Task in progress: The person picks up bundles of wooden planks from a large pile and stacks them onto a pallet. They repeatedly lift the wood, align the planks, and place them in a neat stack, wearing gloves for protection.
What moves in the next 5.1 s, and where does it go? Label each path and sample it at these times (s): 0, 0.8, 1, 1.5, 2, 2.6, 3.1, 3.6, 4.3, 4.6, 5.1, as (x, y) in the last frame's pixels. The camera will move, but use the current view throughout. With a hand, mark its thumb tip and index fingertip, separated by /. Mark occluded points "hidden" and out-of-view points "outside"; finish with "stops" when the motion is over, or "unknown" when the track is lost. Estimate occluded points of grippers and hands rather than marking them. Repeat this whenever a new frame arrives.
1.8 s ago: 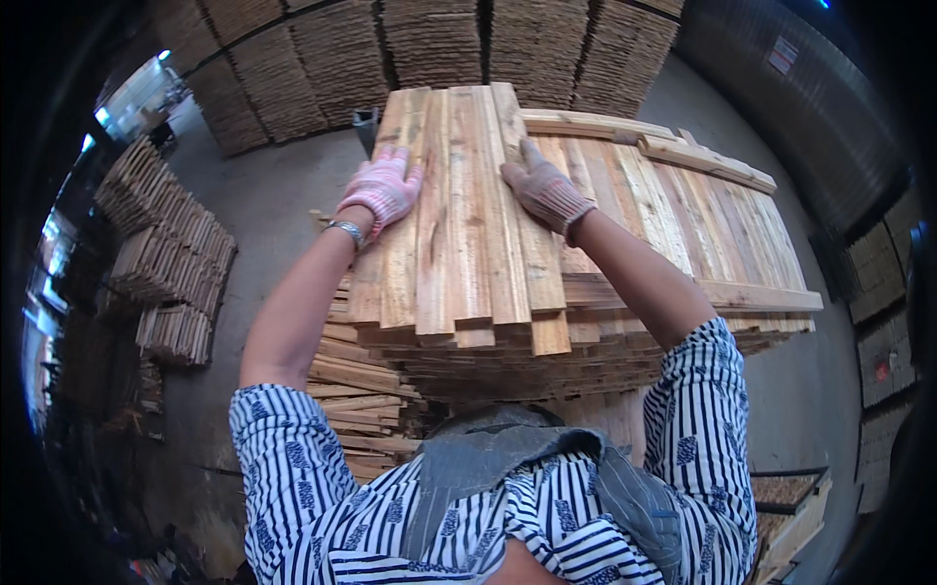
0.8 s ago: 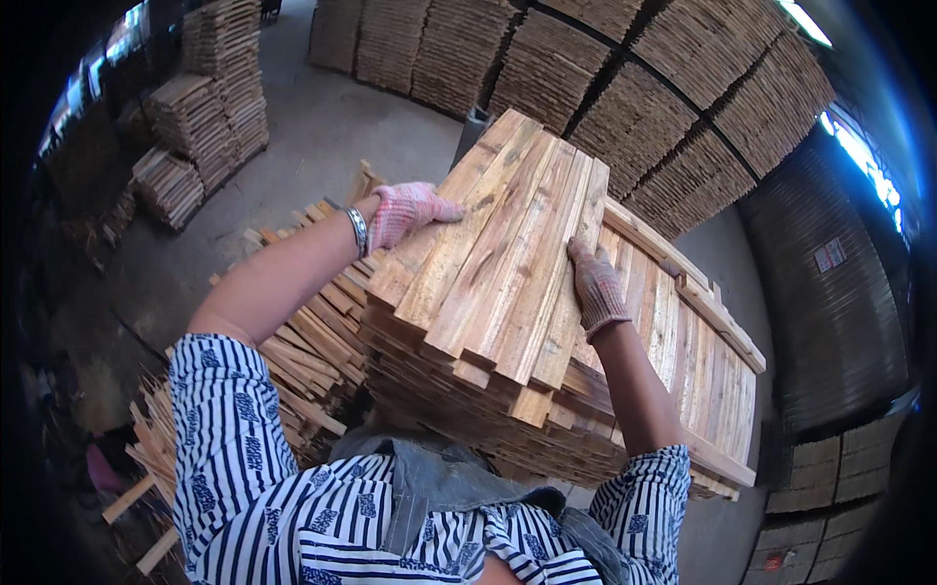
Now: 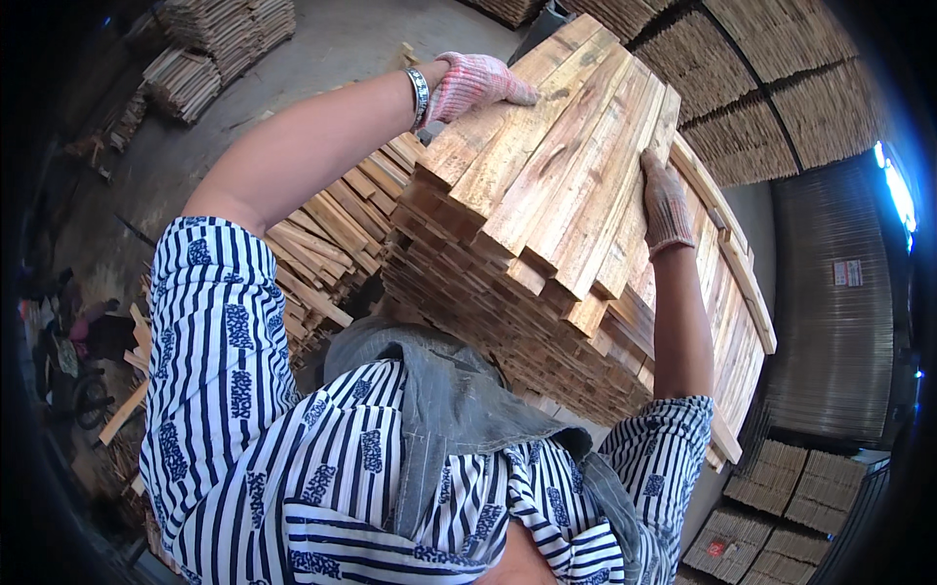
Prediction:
row of flat wooden planks: (564, 161) (573, 151) (568, 145) (568, 145) (548, 134) (547, 136) (539, 147) (534, 123) (534, 123) hidden hidden
left hand: (545, 98)/(525, 114) (461, 194)/(504, 156) (462, 197)/(500, 165) (495, 360)/(539, 332) (550, 325)/(553, 272) (556, 347)/(563, 291) (508, 247)/(504, 230) (360, 318)/(336, 287) (342, 424)/(342, 424) (337, 396)/(341, 396) (233, 370)/(231, 379)
right hand: (644, 152)/(637, 158) (641, 150)/(648, 162) (643, 153)/(651, 167) (640, 145)/(645, 162) (613, 150)/(634, 154) (633, 149)/(629, 150) (659, 311)/(690, 248) (403, 365)/(400, 350) (347, 282)/(355, 293) (327, 301)/(336, 310) (301, 341)/(305, 340)

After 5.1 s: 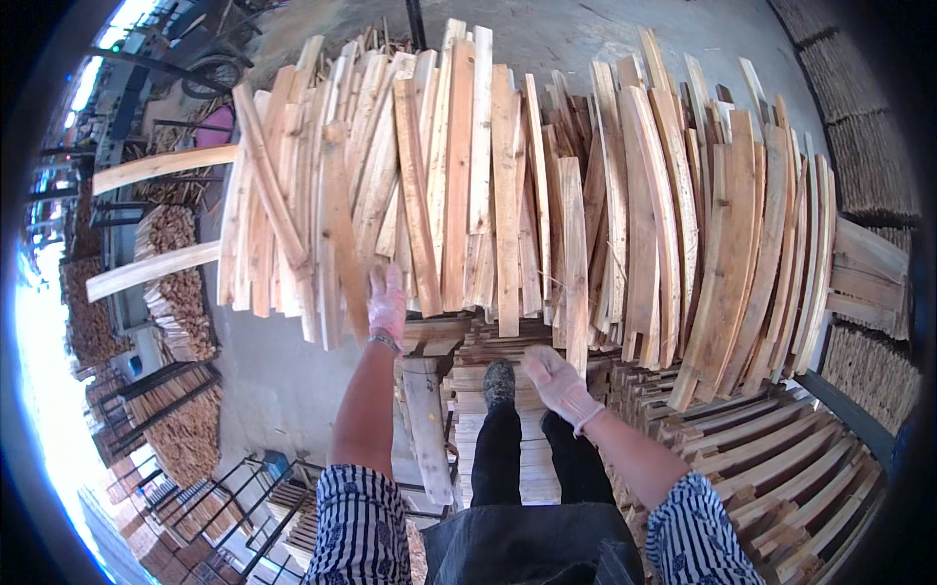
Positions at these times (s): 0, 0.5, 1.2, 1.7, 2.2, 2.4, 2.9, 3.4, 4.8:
bundle of wooden planks: (461, 183) (484, 190) (504, 190) (500, 261) (531, 302) (529, 326) (537, 406) (551, 374) hidden
left hand: (393, 271)/(378, 266) (445, 251)/(415, 260) (486, 215)/(463, 214) (482, 362)/(486, 334) (551, 322)/(512, 318) (565, 358)/(513, 345) (560, 404)/(570, 384) (538, 311)/(547, 322) unknown
right hand: (525, 363)/(526, 358) (498, 218)/(543, 210) (493, 221)/(532, 214) (528, 331)/(529, 329) (601, 307)/(570, 310) (602, 347)/(579, 341) (595, 345)/(557, 350) (584, 298)/(550, 304) unknown

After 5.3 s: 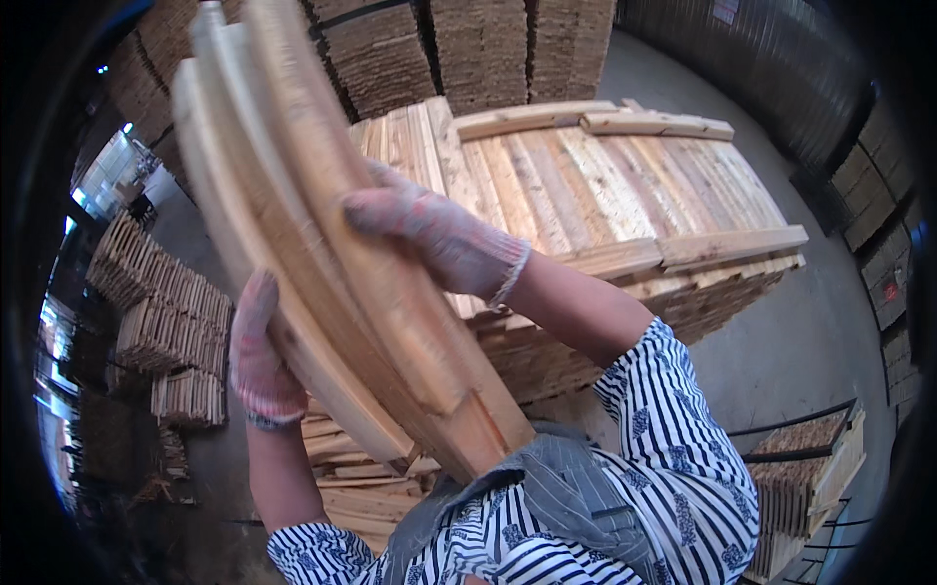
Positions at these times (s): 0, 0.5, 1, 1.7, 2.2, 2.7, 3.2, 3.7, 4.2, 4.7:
bundle of wooden planks: (329, 249) (392, 229) (404, 240) (403, 245) (406, 240) (416, 244) (416, 246) (411, 249) (409, 243) (418, 246)
left hand: (249, 277)/(287, 255) (359, 190)/(398, 202) (351, 186)/(395, 205) (350, 182)/(388, 194) (359, 182)/(395, 196) (346, 188)/(387, 200) (353, 182)/(389, 196) (355, 185)/(391, 198) (359, 181)/(394, 193) (364, 182)/(395, 195)
right hand: (355, 200)/(332, 171) (578, 168)/(595, 135) (599, 125)/(602, 136) (615, 133)/(606, 104) (630, 152)/(623, 109) (665, 183)/(663, 147) (678, 187)/(680, 153) (632, 174)/(630, 139) (655, 155)/(659, 122) (570, 157)/(588, 118)

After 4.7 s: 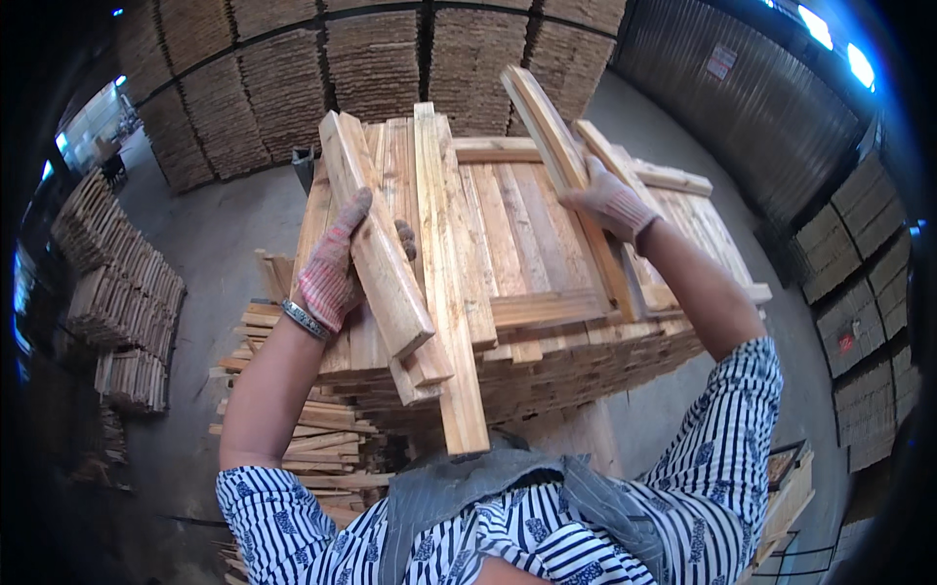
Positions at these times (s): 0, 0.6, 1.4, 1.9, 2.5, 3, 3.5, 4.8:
bundle of wooden planks: (403, 263) (408, 253) (537, 203) (522, 223) (510, 226) (515, 245) (486, 245) (436, 252)
left hand: (364, 189)/(387, 207) (380, 197)/(401, 209) (485, 108)/(493, 106) (413, 226)/(396, 195) (413, 222)/(397, 195) (416, 224)/(403, 199) (393, 223)/(380, 199) (398, 206)/(389, 177)
right hand: (564, 197)/(585, 161) (521, 215)/(537, 207) (526, 103)/(516, 122) (563, 224)/(587, 198) (499, 187)/(503, 217) (534, 202)/(542, 177) (627, 222)/(641, 198) (425, 190)/(440, 172)

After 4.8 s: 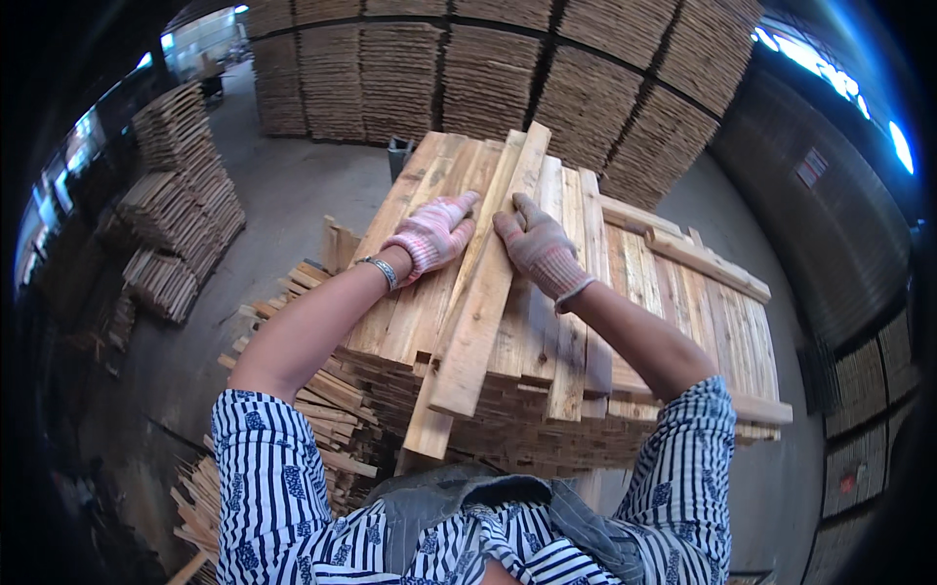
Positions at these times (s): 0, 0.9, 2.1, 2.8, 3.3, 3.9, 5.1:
bundle of wooden planks: (490, 278) (518, 260) stops
bundle of wooden planks: hidden (215, 540) (215, 540) (262, 532) (262, 501) (276, 493) (282, 487)
left hand: (471, 225)/(471, 195) (265, 353)/(276, 313) outside (294, 570)/(296, 560) (295, 522)/(285, 524) (274, 500)/(276, 505) (274, 494)/(280, 493)
right hand: (499, 219)/(519, 207) (449, 162)/(455, 142) (380, 500)/(390, 503) (296, 491)/(301, 488) (263, 491)/(278, 476) (283, 482)/(296, 488) (265, 465)/(281, 478)

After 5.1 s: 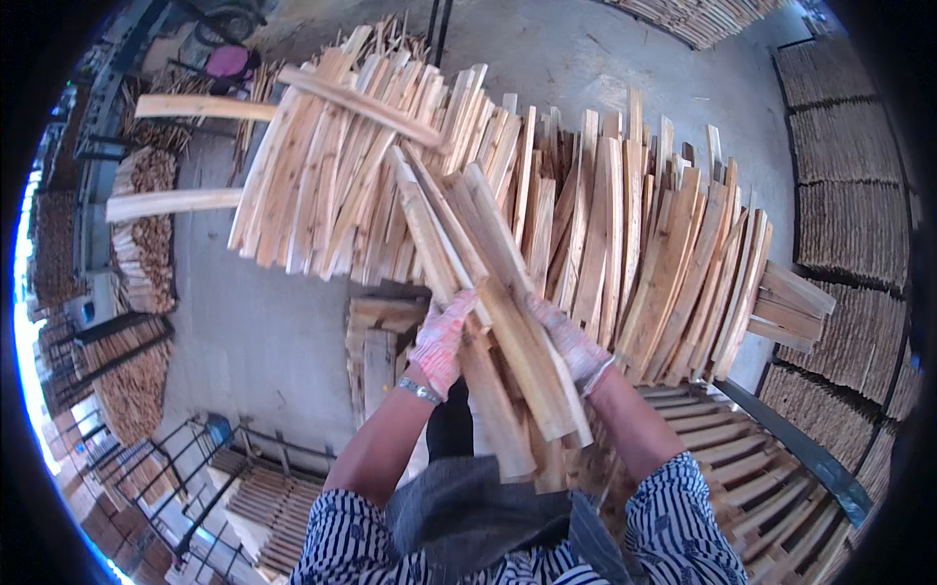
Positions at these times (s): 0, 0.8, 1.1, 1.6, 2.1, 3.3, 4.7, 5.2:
bundle of wooden planks: (490, 314) (481, 353) (505, 411) (509, 349) (498, 385) hidden (777, 559) (781, 553)
left hand: (467, 296)/(467, 291) (443, 282)/(455, 292) (478, 345)/(492, 348) (473, 295)/(497, 304) (493, 367)/(495, 355) unknown
right hand: (535, 294)/(507, 307) (500, 286)/(477, 299) (520, 339)/(490, 347) (520, 307)/(508, 311) (516, 365)/(512, 346) unknown

